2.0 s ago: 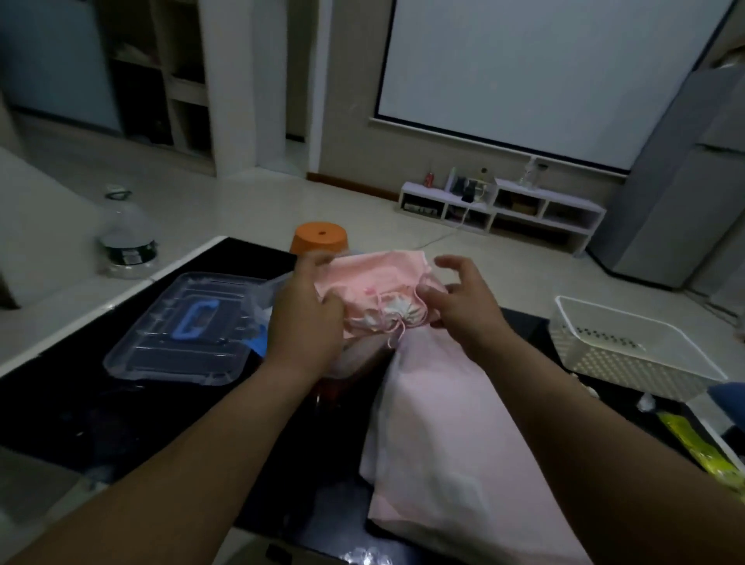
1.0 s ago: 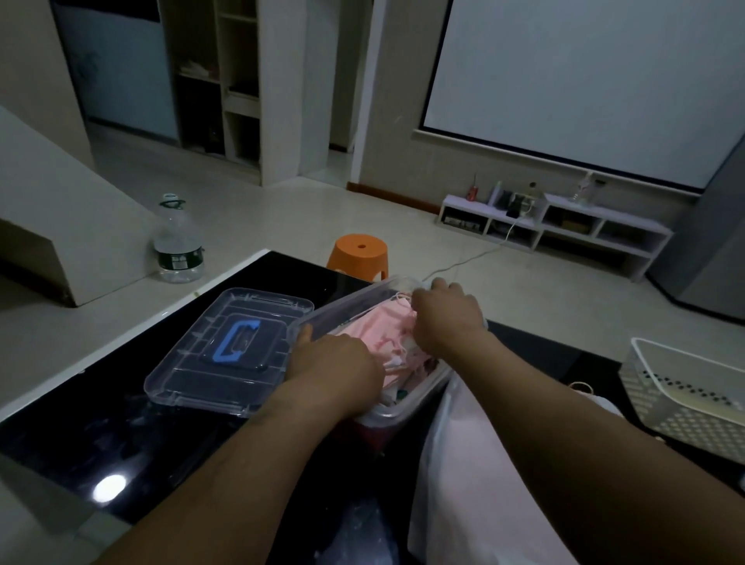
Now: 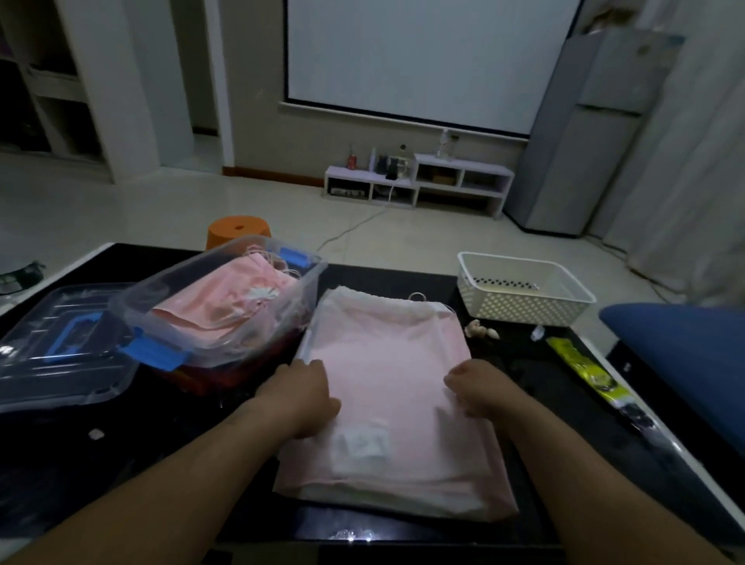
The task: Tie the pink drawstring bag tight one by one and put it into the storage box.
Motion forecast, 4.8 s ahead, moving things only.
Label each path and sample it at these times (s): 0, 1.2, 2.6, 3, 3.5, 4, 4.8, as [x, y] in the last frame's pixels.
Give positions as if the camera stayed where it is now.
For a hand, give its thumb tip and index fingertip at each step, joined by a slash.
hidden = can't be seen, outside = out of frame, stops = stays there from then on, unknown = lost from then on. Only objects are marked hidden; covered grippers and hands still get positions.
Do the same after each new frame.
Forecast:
translucent white drawstring bag: [390, 394] [384, 428] [378, 449] [375, 445] [353, 464] [360, 481] [362, 482]
left hand: [338, 399]/[316, 381] [320, 379]/[306, 366] [342, 307]/[354, 312] [319, 294]/[331, 294] [317, 278]/[321, 300] [420, 287]/[432, 304] [374, 276]/[384, 280]
right hand: [449, 384]/[447, 388] [450, 417]/[460, 423] [464, 322]/[453, 317] [489, 325]/[492, 315] [503, 324]/[500, 322] [430, 254]/[412, 236] [392, 345]/[378, 348]

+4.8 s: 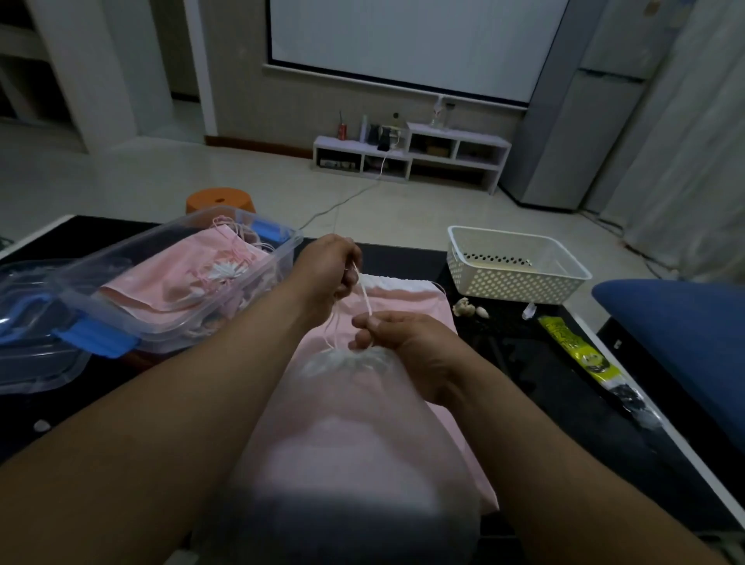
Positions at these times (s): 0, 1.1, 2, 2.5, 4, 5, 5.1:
translucent white drawstring bag: [347, 460] [355, 459] [360, 464] [369, 465] [381, 464] [377, 460] [377, 456]
left hand: [350, 251]/[360, 255] [349, 308]/[358, 329] [357, 314]/[359, 327] [369, 336]/[372, 345] [351, 327]/[340, 339] [318, 324]/[306, 341] [319, 323]/[308, 345]
right hand: [368, 327]/[353, 330] [374, 332]/[362, 341] [376, 325]/[370, 340] [372, 323]/[370, 337] [376, 323]/[374, 326] [393, 337]/[397, 345] [394, 332]/[399, 342]

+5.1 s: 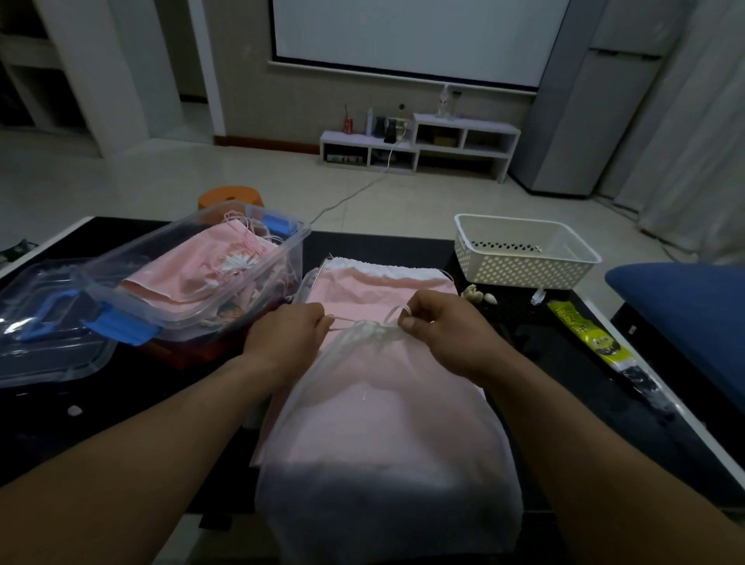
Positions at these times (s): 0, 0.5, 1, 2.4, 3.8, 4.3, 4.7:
translucent white drawstring bag: [388, 437] [400, 425] [401, 362] [390, 362] [392, 357] [193, 220] [199, 256]
left hand: [329, 312]/[319, 332] [320, 284]/[329, 302] [360, 316]/[360, 291] [425, 403]/[428, 363] [336, 344]/[327, 337] [124, 236]/[112, 208] [192, 275]/[208, 259]
right hand: [401, 318]/[406, 327] [427, 323]/[420, 329] [451, 256]/[446, 267] [442, 329]/[413, 315] [447, 323]/[445, 318] [270, 176]/[265, 151] [233, 216]/[244, 210]

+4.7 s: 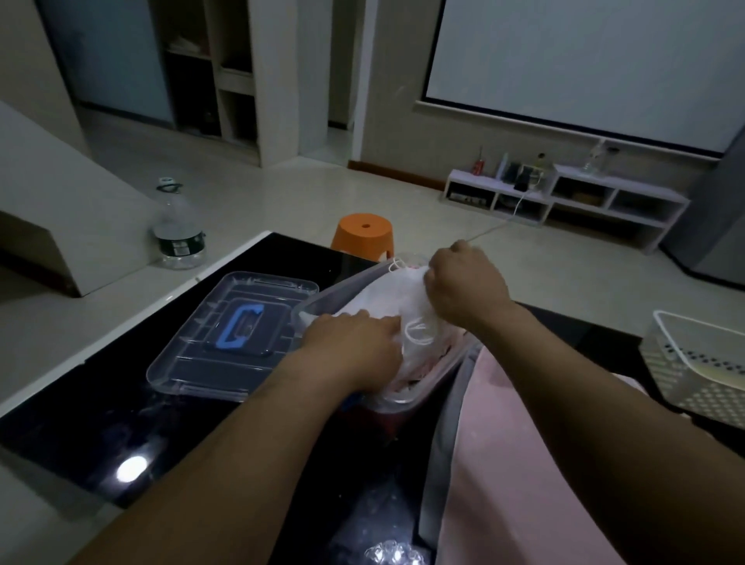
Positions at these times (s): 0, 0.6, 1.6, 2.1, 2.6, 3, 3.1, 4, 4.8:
translucent white drawstring bag: [396, 315] [397, 320] [435, 343] stops
pink drawstring bag: [512, 478] [512, 478] [516, 461] [521, 520] [524, 511] [515, 524] [514, 525] [525, 543] outside
left hand: [394, 338]/[401, 317] [394, 367]/[390, 348] [489, 465]/[456, 429] [499, 455]/[483, 462] [512, 412]/[513, 421] [537, 400]/[534, 416] [535, 390]/[542, 412] [501, 357]/[523, 366] [612, 384]/[619, 399]
right hand: [429, 275]/[435, 269] [392, 343]/[409, 310] [676, 527]/[686, 524] [676, 500]/[669, 511] [686, 429]/[679, 452] [688, 460]/[676, 459] [686, 459]/[672, 460] [703, 469]/[708, 479] [731, 434]/[706, 442]

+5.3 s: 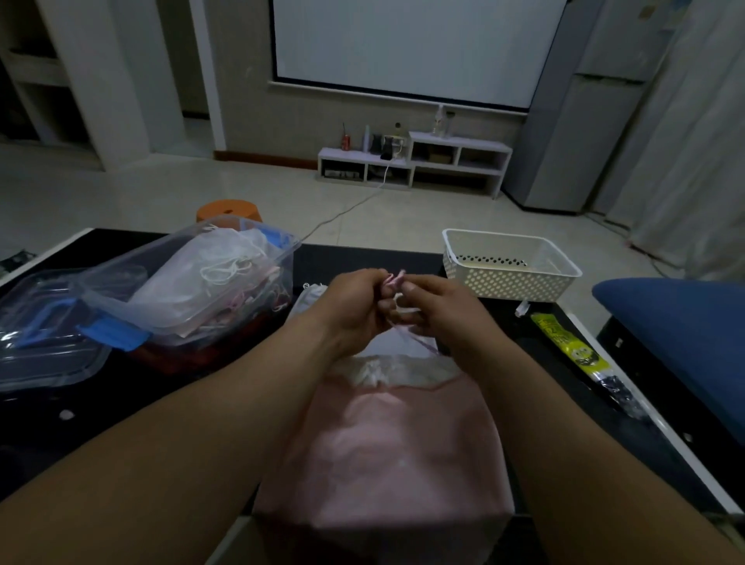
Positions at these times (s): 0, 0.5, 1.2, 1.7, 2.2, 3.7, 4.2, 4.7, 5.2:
pink drawstring bag: [390, 457] [380, 456] [371, 446] [375, 457] [381, 469] [359, 462] [366, 461] [371, 457] [374, 458]
left hand: [386, 278]/[400, 282] [386, 271]/[387, 278] [355, 331]/[367, 342] [307, 332]/[311, 334] [381, 290]/[395, 310] [378, 274]/[363, 323] [377, 338]/[365, 350] [383, 348]/[374, 356] [383, 350]/[367, 357]
right hand: [405, 282]/[393, 282] [375, 334]/[369, 355] [424, 287]/[414, 304] [481, 312]/[485, 320] [426, 255]/[394, 274] [362, 345]/[355, 361] [378, 350]/[380, 361] [380, 341]/[380, 350] [377, 337]/[377, 337]

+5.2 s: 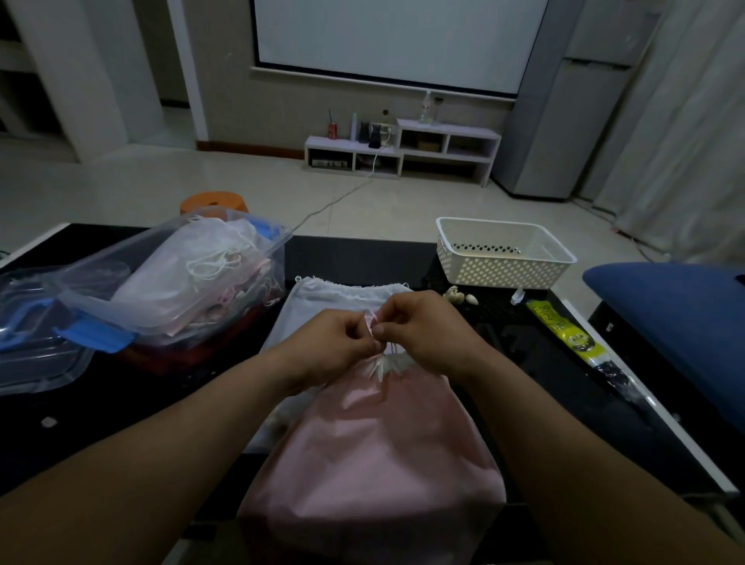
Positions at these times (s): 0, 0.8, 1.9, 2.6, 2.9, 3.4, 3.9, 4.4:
pink drawstring bag: [376, 454] [388, 448] [370, 451] [377, 431] [387, 350] [353, 375] stops
left hand: [382, 343]/[365, 351] [357, 333]/[342, 352] [327, 327]/[317, 336] [302, 305]/[299, 315] [391, 403]/[394, 370] [382, 410]/[380, 370] [308, 308]/[296, 348] [305, 362]/[280, 334]
right hand: [376, 330]/[375, 330] [380, 318]/[382, 321] [382, 317]/[380, 333] [414, 330]/[402, 338] [438, 239]/[426, 243] [417, 373]/[390, 345] [403, 395]/[385, 381] [385, 412]/[379, 395]

